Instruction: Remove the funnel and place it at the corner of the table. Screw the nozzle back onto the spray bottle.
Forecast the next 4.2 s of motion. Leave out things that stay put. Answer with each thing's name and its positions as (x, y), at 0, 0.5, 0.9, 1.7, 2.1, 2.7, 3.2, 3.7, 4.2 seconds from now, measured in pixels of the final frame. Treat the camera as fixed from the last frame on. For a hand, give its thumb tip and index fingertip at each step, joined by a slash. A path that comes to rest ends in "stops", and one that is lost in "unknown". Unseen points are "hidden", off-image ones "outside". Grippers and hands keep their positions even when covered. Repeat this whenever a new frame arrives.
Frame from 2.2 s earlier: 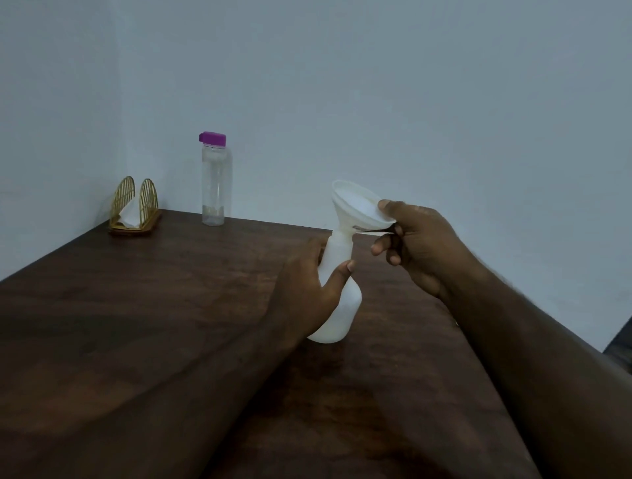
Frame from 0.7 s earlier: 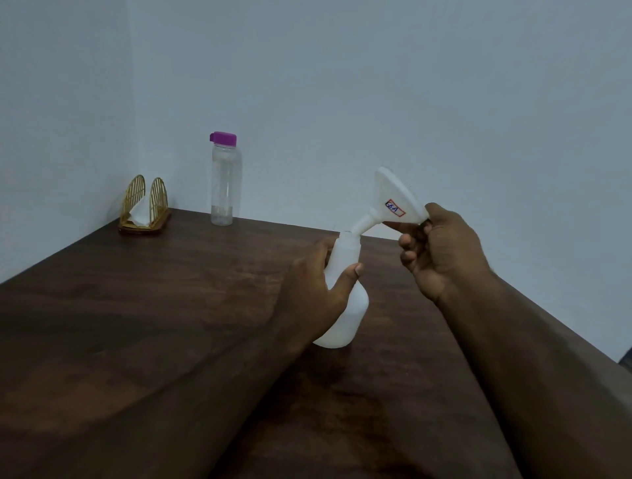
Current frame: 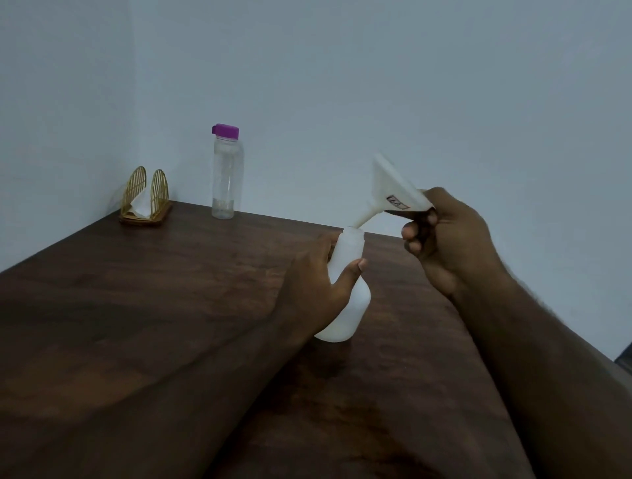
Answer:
white plastic funnel: (394, 191) (372, 204) (392, 191) (214, 229) (242, 219) (250, 211) (254, 210) (254, 211) (259, 214)
translucent white spray bottle: (346, 292) (345, 293) (346, 292) (341, 273) stops
left hand: (365, 258)/(343, 233) (363, 258)/(343, 234) (367, 259)/(345, 232) (178, 221)/(177, 238) (189, 247)/(186, 235) (194, 249)/(190, 219) (192, 250)/(189, 220) (192, 252)/(191, 223) (193, 250)/(200, 244)
right hand: (410, 199)/(407, 214) (398, 208)/(388, 219) (429, 193)/(416, 218) (237, 236)/(227, 239) (248, 239)/(250, 231) (253, 221)/(260, 221) (253, 227)/(261, 222) (253, 232)/(262, 221) (219, 253)/(218, 244)

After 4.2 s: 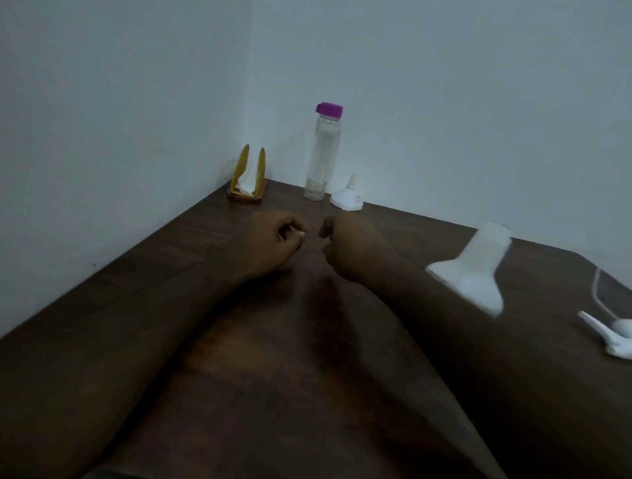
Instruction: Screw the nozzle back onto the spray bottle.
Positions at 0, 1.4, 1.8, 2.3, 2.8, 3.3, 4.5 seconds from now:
translucent white spray bottle: (474, 272) (474, 272) (474, 272) (474, 272) (475, 299) (485, 298) (484, 299)
white trigger spray nozzle with tube: (614, 338) (580, 303) (591, 313) (585, 285) outside (590, 90) (580, 111)
left hand: (304, 233)/(309, 227) (602, 345)/(590, 300) (604, 322)/(612, 311) (608, 306)/(599, 294) (502, 250)/(471, 204) (520, 246)/(482, 205) (496, 236)/(492, 217)
right hand: (329, 238)/(325, 229) (602, 301)/(610, 312) outside (628, 314)/(619, 296) outside (625, 61)/(605, 88) (616, 84)/(603, 110)

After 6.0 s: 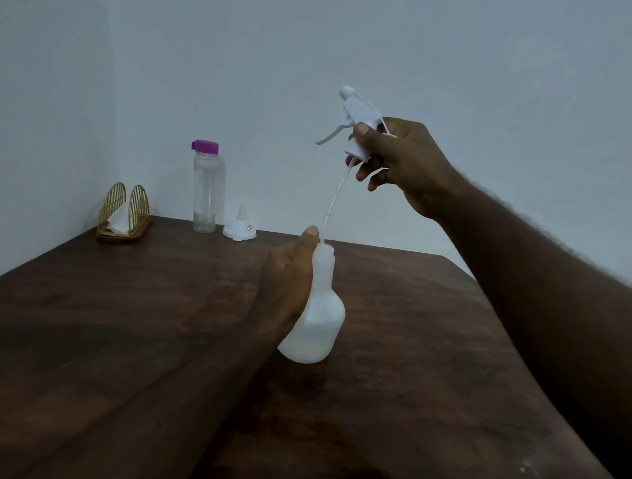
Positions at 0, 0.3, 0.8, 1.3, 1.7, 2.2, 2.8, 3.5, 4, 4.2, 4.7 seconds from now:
translucent white spray bottle: (318, 312) (318, 313) (320, 312) (320, 313) (322, 315) (323, 311) (317, 314) (322, 318) (328, 320) (326, 323) (322, 317)
white trigger spray nozzle with tube: (359, 120) (343, 139) (321, 194) (319, 212) (323, 214) (331, 214) (338, 217) (339, 219) (350, 223) (350, 223) (330, 218)
left hand: (312, 226)/(326, 252) (314, 234)/(324, 253) (310, 246)/(321, 248) (328, 264)/(327, 259) (324, 264)/(315, 250) (338, 281)/(296, 228) (341, 280)/(304, 216) (348, 301)/(343, 276) (336, 310)/(327, 252) (346, 312)/(331, 259) (345, 288)/(303, 226)
right hand: (359, 127)/(352, 146) (344, 157)/(342, 175) (321, 208)/(330, 227) (314, 231)/(328, 247) (314, 229)/(321, 239) (311, 234)/(319, 237) (314, 240)/(323, 240) (324, 249)/(323, 248) (331, 255)/(336, 248) (326, 254)/(342, 248) (322, 258)/(324, 243)

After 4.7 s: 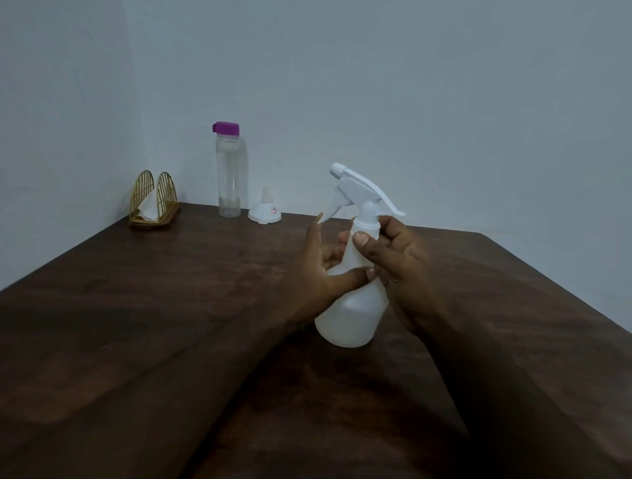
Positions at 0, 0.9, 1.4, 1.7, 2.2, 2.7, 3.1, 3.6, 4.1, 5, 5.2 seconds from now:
translucent white spray bottle: (354, 298) (355, 302) (354, 303) (353, 302) (349, 302) (346, 303) (348, 302) (348, 305) (347, 300) (346, 308) (344, 312)
white trigger spray nozzle with tube: (359, 193) (361, 193) (360, 192) (358, 191) (351, 191) (347, 193) (348, 192) stops
left hand: (378, 268)/(330, 204) (379, 269)/(331, 207) (381, 265)/(328, 204) (376, 263)/(326, 203) (373, 249)/(323, 202) (371, 256)/(319, 195) (370, 255)/(318, 197) (367, 244)/(318, 197) (371, 251)/(321, 196) (356, 229)/(323, 195) (355, 228)/(329, 196)
right hand: (352, 236)/(354, 221) (360, 225)/(356, 222) (355, 227)/(356, 224) (360, 225)/(350, 220) (348, 226)/(341, 222) (348, 234)/(343, 223) (351, 230)/(338, 229) (343, 224)/(342, 226) (346, 222)/(328, 221) (347, 220)/(342, 231) (349, 219)/(344, 225)

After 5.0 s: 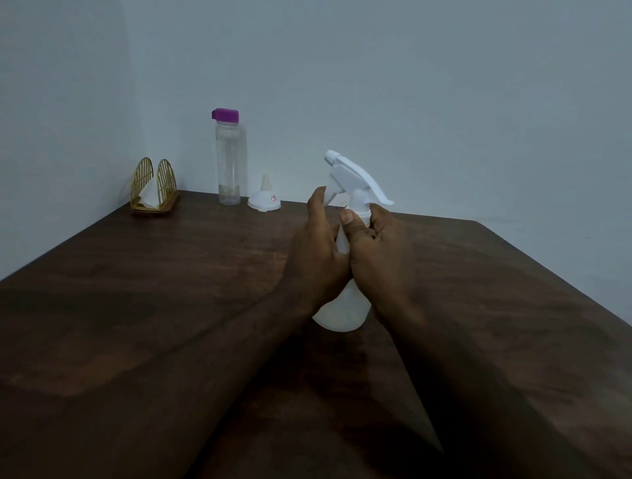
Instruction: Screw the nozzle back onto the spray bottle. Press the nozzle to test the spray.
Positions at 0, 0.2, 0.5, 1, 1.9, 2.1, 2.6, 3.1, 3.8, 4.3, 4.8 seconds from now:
translucent white spray bottle: (346, 292) (343, 296) (343, 296) (352, 306) (365, 386) (355, 401) outside outside outside outside outside
white trigger spray nozzle with tube: (351, 180) (351, 180) (352, 181) (359, 192) (380, 225) (379, 233) (501, 325) outside outside outside outside
left hand: (355, 216)/(323, 183) (355, 215)/(329, 184) (357, 220)/(327, 186) (372, 261)/(330, 202) (398, 292)/(362, 252) (397, 293)/(359, 251) outside/(393, 470) outside outside outside outside
right hand: (347, 208)/(341, 218) (348, 206)/(344, 213) (348, 211)/(341, 223) (355, 223)/(345, 236) (373, 266)/(359, 270) (370, 277)/(358, 276) (418, 423)/(436, 413) outside outside outside outside

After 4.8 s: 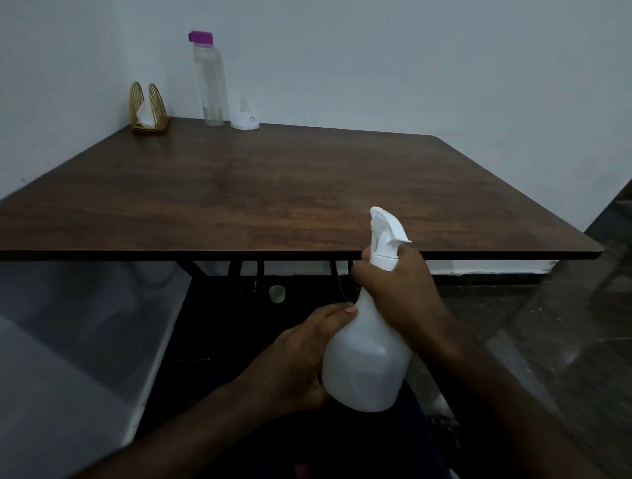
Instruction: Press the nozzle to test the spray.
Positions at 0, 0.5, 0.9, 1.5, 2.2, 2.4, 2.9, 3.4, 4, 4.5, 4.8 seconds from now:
translucent white spray bottle: (367, 349) (366, 339) (369, 350) (364, 354) (359, 357) (358, 355) (359, 355) (357, 356) stops
white trigger spray nozzle with tube: (386, 233) (380, 229) (386, 240) (382, 240) (386, 245) (379, 243) (381, 243) (385, 246) stops
left hand: (355, 382)/(354, 299) (358, 379)/(350, 293) (370, 409)/(363, 305) (376, 387)/(359, 321) (369, 392)/(356, 324) stops
right hand: (353, 268)/(361, 271) (346, 261)/(358, 259) (357, 275)/(360, 274) (344, 270)/(352, 275) (346, 281)/(353, 288) (333, 281)/(340, 272) (332, 281)/(340, 277) (339, 287)/(346, 290) (337, 288)/(341, 288) (337, 283)/(340, 271) (341, 291)/(349, 299)

